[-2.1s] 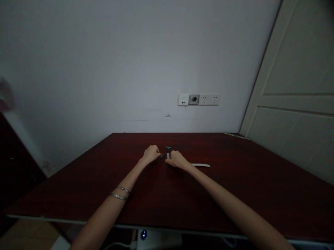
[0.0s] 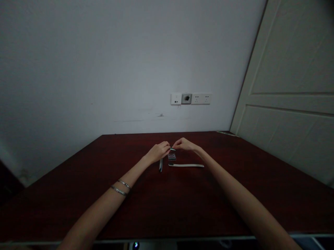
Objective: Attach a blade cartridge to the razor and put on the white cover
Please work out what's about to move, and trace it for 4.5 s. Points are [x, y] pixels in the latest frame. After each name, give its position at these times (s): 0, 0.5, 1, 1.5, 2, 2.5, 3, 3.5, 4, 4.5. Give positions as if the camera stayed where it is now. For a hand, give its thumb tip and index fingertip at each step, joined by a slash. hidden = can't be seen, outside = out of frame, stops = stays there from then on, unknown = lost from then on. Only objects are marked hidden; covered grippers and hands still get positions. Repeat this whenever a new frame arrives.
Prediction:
black and silver razor handle: [161, 164] [161, 164] [161, 164] [161, 164] [160, 162] [161, 157] [209, 147] [216, 153] [216, 153] hidden
clear plastic cartridge case: [172, 157] [172, 157] [172, 157] [172, 157] [171, 157] [171, 156] [171, 156] [171, 155] [171, 155] [186, 151]
green razor blade cartridge: [172, 149] [171, 155] [171, 155] [171, 156] hidden hidden hidden hidden hidden hidden
green razor blade cartridge: hidden hidden hidden hidden hidden [160, 150] [206, 141] [211, 146] [211, 146] hidden
left hand: [170, 151]/[171, 150] [168, 155]/[171, 146] [163, 146]/[165, 143] [162, 145]/[165, 143] [154, 139]/[158, 137] [155, 139]/[159, 137] [167, 158]/[167, 152] [170, 159]/[170, 152] [169, 159]/[171, 151] [183, 158]/[185, 146]
right hand: [174, 148]/[172, 150] [174, 153]/[172, 155] [173, 156]/[171, 156] [172, 155]/[171, 156] [157, 162]/[160, 159] [162, 160]/[162, 158] [210, 150]/[209, 152] [217, 156]/[215, 156] [214, 151]/[214, 149] [194, 161]/[188, 147]

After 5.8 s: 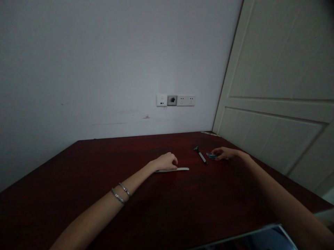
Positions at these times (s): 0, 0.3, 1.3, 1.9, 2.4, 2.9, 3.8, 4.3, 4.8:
white toothbrush: [173, 169] [177, 168] [177, 156] [196, 153] [207, 155] [207, 157] [208, 159] stops
left hand: [177, 168]/[177, 166] [176, 170]/[177, 170] [185, 167]/[184, 167] [189, 161]/[190, 159] [176, 159]/[176, 157] [173, 159]/[173, 158] [143, 158]/[142, 155] stops
right hand: [217, 160]/[211, 155] [215, 159]/[210, 149] [190, 169]/[191, 171] [203, 162]/[203, 163] [210, 161]/[212, 161] [209, 161]/[212, 163] [165, 158]/[167, 152] stops

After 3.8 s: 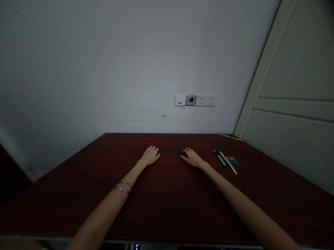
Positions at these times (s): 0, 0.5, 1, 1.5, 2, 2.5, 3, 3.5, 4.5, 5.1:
black and silver razor handle: [220, 158] [220, 158] [220, 158] [220, 158] [220, 158] [220, 156] [216, 154] [191, 144] [162, 159] [163, 158]
green razor blade cartridge: [214, 151] [214, 151] [214, 151] [214, 151] [214, 151] [214, 151] [212, 147] [185, 133] [162, 149] [163, 149]
left hand: [160, 154]/[159, 151] [160, 154]/[159, 150] [160, 154]/[159, 150] [159, 154]/[159, 150] [159, 154]/[160, 150] [159, 154]/[159, 150] [159, 154]/[159, 151] [182, 143]/[182, 146] [163, 155]/[161, 158] [165, 157]/[162, 156]
right hand: [181, 156]/[183, 151] [183, 156]/[184, 152] [184, 156]/[183, 153] [184, 157]/[184, 153] [199, 150]/[197, 147] [219, 158]/[223, 157] [217, 157]/[219, 157] [192, 147]/[192, 148] [217, 154]/[220, 157] [226, 162]/[231, 164]

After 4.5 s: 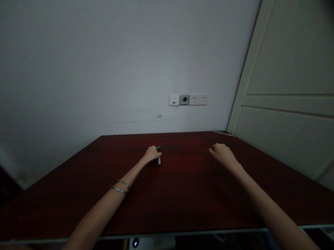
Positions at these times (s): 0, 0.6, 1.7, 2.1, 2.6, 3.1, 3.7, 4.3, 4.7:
white toothbrush: hidden [220, 156] [204, 155] [173, 159] [168, 161] [172, 160] stops
clear plastic cartridge case: [224, 155] [224, 155] [224, 155] [224, 155] [224, 155] [224, 155] [225, 154] [220, 150] [191, 150]
left hand: [160, 154]/[158, 157] [161, 156]/[159, 155] [161, 152]/[158, 156] [160, 154]/[158, 157] [160, 154]/[158, 157] [160, 151]/[158, 156] [167, 148]/[165, 153] [162, 147]/[161, 152] [160, 151]/[158, 153]
right hand: [211, 149]/[214, 152] [219, 156]/[224, 158] [203, 156]/[207, 158] [174, 160]/[177, 161] [169, 162]/[172, 162] [176, 158]/[181, 158] [227, 158]/[223, 148] [221, 153]/[221, 146] [193, 154]/[192, 145]

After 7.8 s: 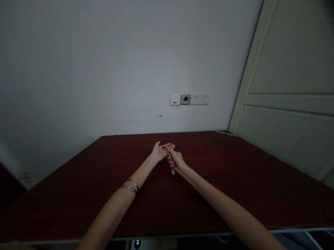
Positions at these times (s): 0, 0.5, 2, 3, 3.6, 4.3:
black and silver razor handle: [170, 156] [170, 157] [174, 147] [165, 146] stops
white toothbrush: [173, 170] [173, 170] [173, 170] [173, 170] [172, 155] [173, 142]
green razor blade cartridge: [165, 147] [164, 150] [158, 158] [158, 158] hidden hidden
left hand: [161, 142]/[170, 143] [161, 143]/[169, 144] [159, 141]/[160, 142] [167, 145]/[167, 145] [167, 145]/[165, 145] [164, 149]/[166, 147]
right hand: [168, 147]/[169, 154] [166, 148]/[169, 154] [173, 142]/[173, 142] [173, 154]/[173, 152] [175, 156]/[173, 150] [188, 143]/[178, 138]

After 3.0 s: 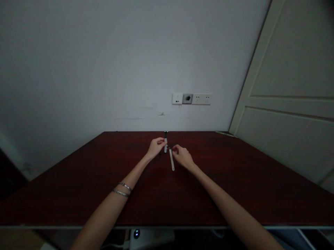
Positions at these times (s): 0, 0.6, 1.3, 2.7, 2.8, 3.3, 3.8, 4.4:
white toothbrush: [172, 159] [173, 151] [176, 136] [176, 137] [179, 135] [175, 135] [176, 137] [178, 135]
right hand: [173, 151]/[173, 150] [175, 154]/[173, 148] [189, 142]/[179, 136] [187, 143]/[178, 137] [189, 142]/[180, 136] [186, 143]/[178, 136] [187, 143]/[178, 137] [190, 143]/[181, 135]

